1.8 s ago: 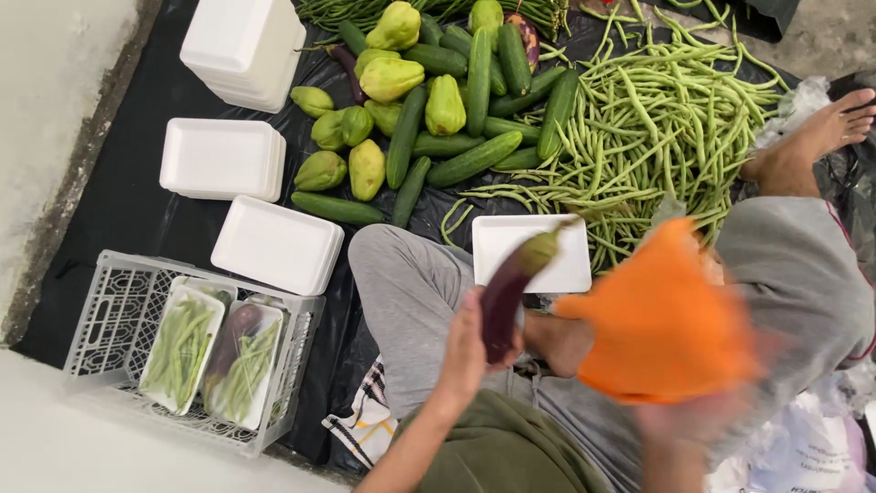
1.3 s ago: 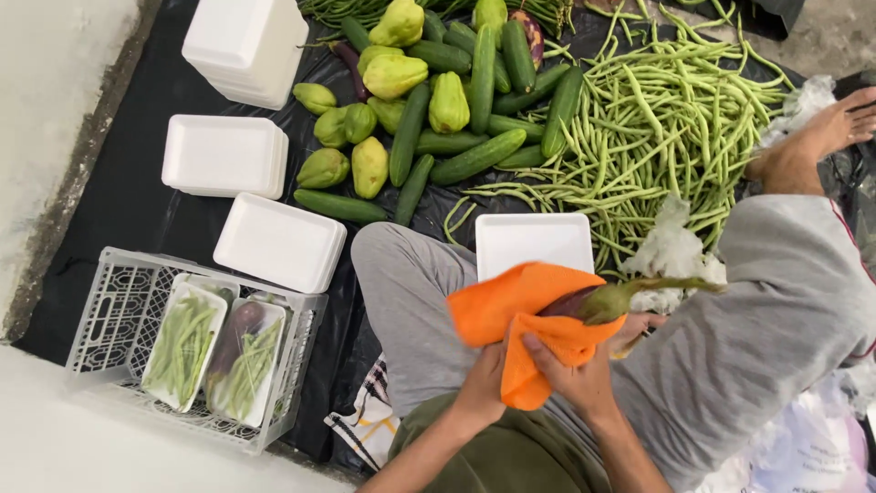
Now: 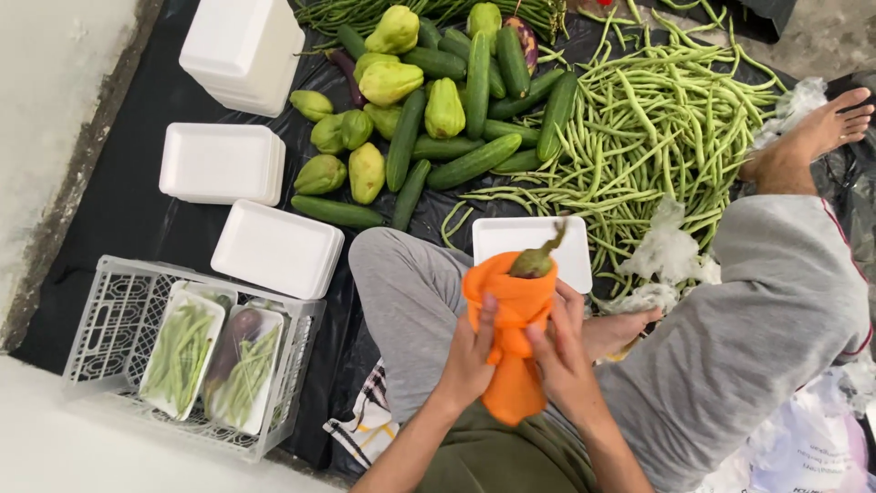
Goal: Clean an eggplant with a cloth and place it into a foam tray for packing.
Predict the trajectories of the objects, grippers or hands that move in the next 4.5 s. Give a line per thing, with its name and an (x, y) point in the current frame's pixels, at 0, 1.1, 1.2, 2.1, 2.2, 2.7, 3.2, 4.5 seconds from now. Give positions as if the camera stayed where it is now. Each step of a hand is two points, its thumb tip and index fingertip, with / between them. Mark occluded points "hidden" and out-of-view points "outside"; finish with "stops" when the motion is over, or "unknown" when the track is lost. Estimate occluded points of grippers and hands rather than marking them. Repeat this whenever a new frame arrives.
long purple eggplant: (517, 299) (536, 317) (514, 304) (439, 296) (442, 293) (449, 282) (453, 293) (457, 287)
orange cloth: (512, 329) (536, 342) (520, 326) (434, 310) (436, 310) (445, 302) (492, 287) (464, 290)
left hand: (494, 306)/(510, 311) (547, 356)/(544, 309) (526, 333)/(525, 302) (429, 295)/(438, 274) (441, 290)/(445, 271) (451, 279)/(461, 263) (459, 278)/(459, 263) (459, 279)/(462, 264)
right hand: (541, 329)/(540, 284) (565, 342)/(560, 300) (540, 359)/(549, 311) (445, 325)/(438, 298) (455, 320)/(442, 297) (465, 315)/(464, 300) (525, 276)/(516, 260) (488, 292)/(479, 267)

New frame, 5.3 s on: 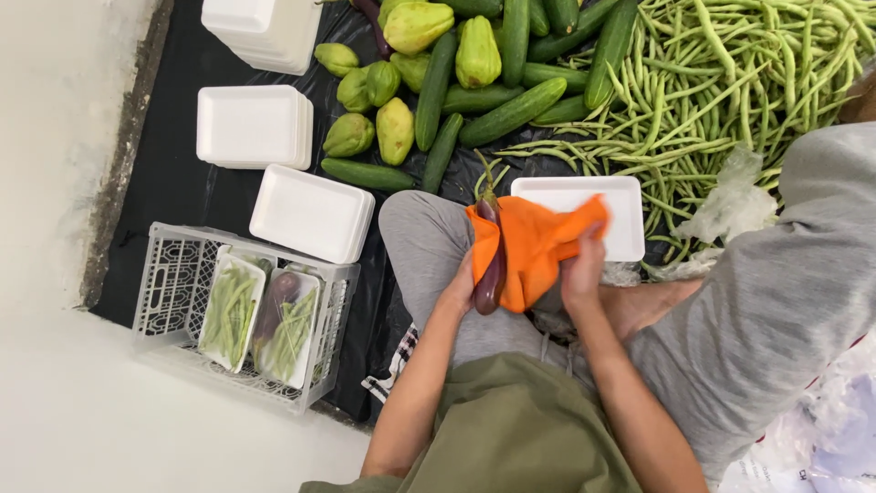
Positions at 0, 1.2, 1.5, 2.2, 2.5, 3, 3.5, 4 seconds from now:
long purple eggplant: (489, 256) (533, 228) (535, 226) (483, 239) (493, 236) (517, 248) (539, 252) (595, 229)
orange cloth: (531, 249) (529, 241) (524, 242) (485, 259) (492, 256) (506, 271) (513, 273) (528, 232)
left hand: (485, 244)/(496, 235) (496, 254)/(503, 247) (490, 244)/(482, 243) (485, 243)/(490, 225) (475, 236)/(487, 225) (508, 276)/(518, 258) (516, 274)/(523, 269) (481, 245)/(491, 253)
right hand: (582, 229)/(572, 219) (516, 250)/(548, 215) (532, 245)/(539, 216) (496, 266)/(494, 228) (497, 262)/(510, 222) (548, 232)/(561, 211) (559, 226)/(569, 231) (647, 211)/(635, 217)

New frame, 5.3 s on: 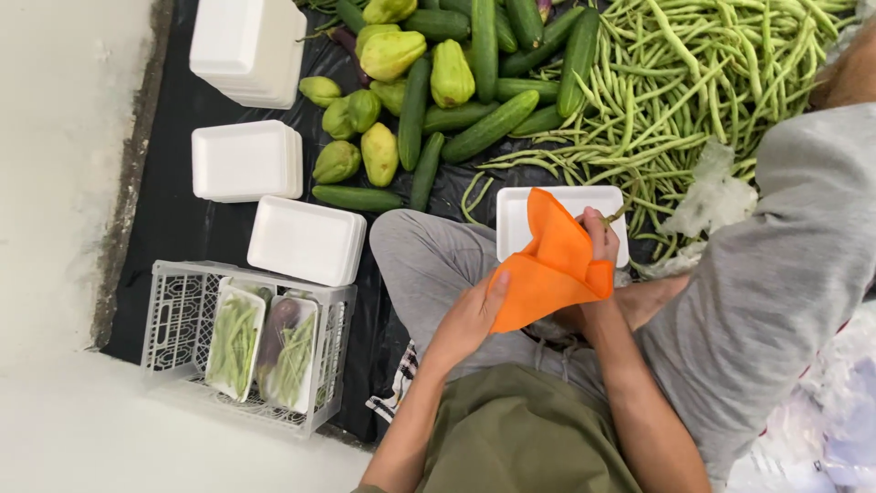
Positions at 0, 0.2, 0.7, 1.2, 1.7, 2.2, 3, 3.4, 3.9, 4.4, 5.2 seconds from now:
long purple eggplant: (568, 257) (580, 253) (564, 239) (566, 222) (536, 250) (540, 248) (543, 243) (541, 221) (535, 219) (542, 222) (548, 215)
orange cloth: (547, 268) (538, 285) (493, 268) (425, 249) (501, 273) (522, 296) (469, 301) stops
left hand: (506, 278)/(513, 271) (482, 277)/(501, 275) (441, 267)/(469, 261) (445, 285)/(442, 252) (497, 296)/(469, 244) (484, 278)/(475, 296) (498, 247)/(505, 232) (492, 226)/(493, 205) (495, 228)/(491, 201) (504, 227)/(501, 199) (512, 222)/(511, 193)
right hand: (593, 212)/(580, 230) (619, 209)/(601, 226) (606, 212)/(585, 223) (626, 215)/(605, 219) (577, 221)/(561, 228) (540, 232)/(539, 225) (581, 221)/(580, 213) (586, 215)/(587, 199) (599, 229)/(602, 218) (600, 248)/(605, 235) (601, 254)/(596, 233)

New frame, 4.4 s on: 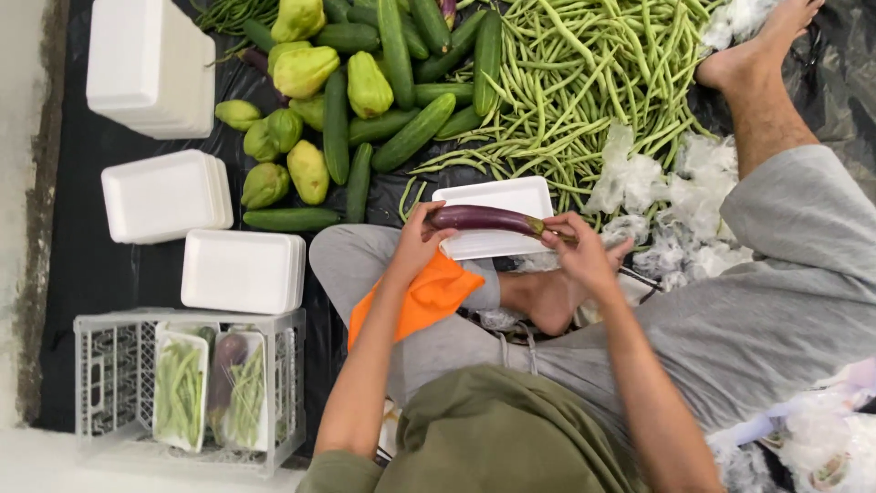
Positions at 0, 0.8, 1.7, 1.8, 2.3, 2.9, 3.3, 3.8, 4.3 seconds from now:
white foam tray: (494, 219) (505, 213) (509, 216) (509, 215) (515, 214) stops
left hand: (451, 229)/(443, 203) (459, 223)/(454, 195) (463, 218)/(454, 196) (461, 217)/(452, 201) (473, 225)/(459, 211) (470, 223)/(458, 211) stops
right hand: (545, 233)/(547, 221) (546, 239)/(538, 220) (541, 258)/(534, 233) (544, 251)/(537, 229) (560, 243)/(552, 221) (563, 238)/(557, 224) (565, 218)/(565, 199) (558, 210)/(558, 199) (556, 229)/(547, 188)

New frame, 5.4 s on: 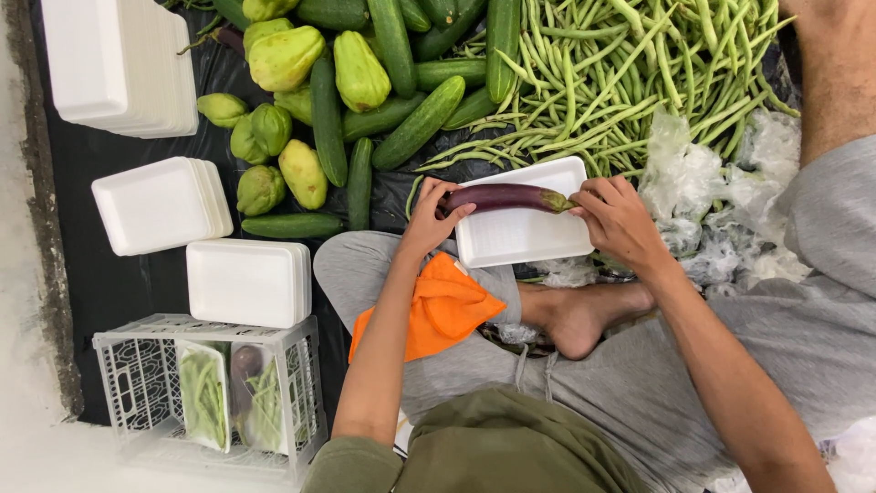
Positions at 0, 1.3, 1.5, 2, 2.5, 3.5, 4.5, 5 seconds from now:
white foam tray: (521, 212) (525, 213) (524, 213) (520, 215) (521, 217) (511, 223) (491, 224) (493, 225)
left hand: (474, 207)/(461, 191) (476, 206)/(465, 189) (475, 207)/(466, 187) (474, 206)/(464, 188) (473, 204)/(460, 189) (464, 194)/(454, 166) (427, 178)/(429, 189) (443, 189)/(440, 185)
right hand: (574, 211)/(574, 199) (587, 220)/(589, 202) (583, 218)/(586, 194) (580, 213)/(582, 199) (573, 221)/(581, 211) (562, 232)/(568, 228) (578, 201)/(592, 160) (569, 177)/(535, 106)

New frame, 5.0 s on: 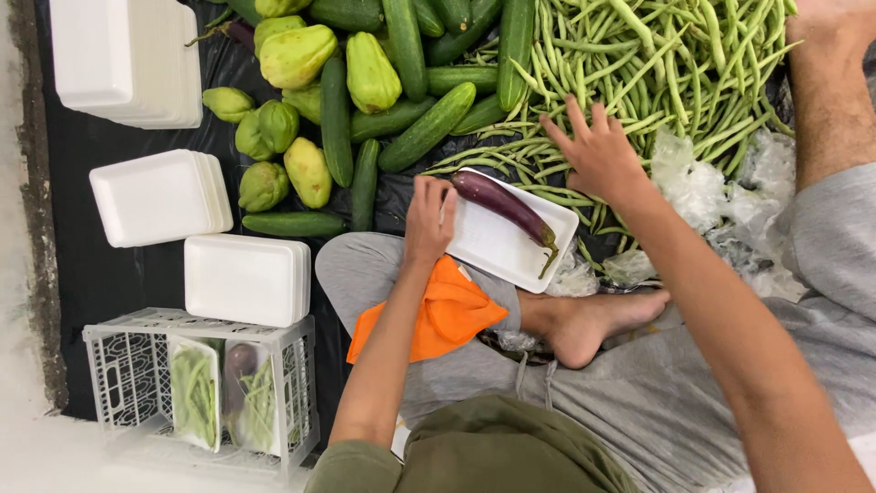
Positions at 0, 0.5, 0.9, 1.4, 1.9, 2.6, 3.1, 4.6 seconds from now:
long purple eggplant: (505, 204) (505, 204) (505, 204) (505, 204) (505, 204) (493, 191) (482, 226) (446, 242)
orange cloth: (437, 308) (437, 308) (437, 308) (437, 308) (532, 243) (568, 227) (564, 235) (589, 186)
left hand: (451, 192)/(448, 188) (481, 213)/(472, 198) (472, 203)/(465, 193) (420, 188)/(429, 192) (461, 205)/(466, 221) (509, 199)/(487, 199) (482, 236)/(488, 214) (439, 233)/(471, 264)
right hand: (574, 186)/(544, 115) (560, 175)/(542, 117) (570, 170)/(545, 120) (473, 327)/(467, 282) (573, 223)/(553, 215) (605, 223)/(576, 211) (612, 213)/(586, 202) (604, 176)/(585, 145)

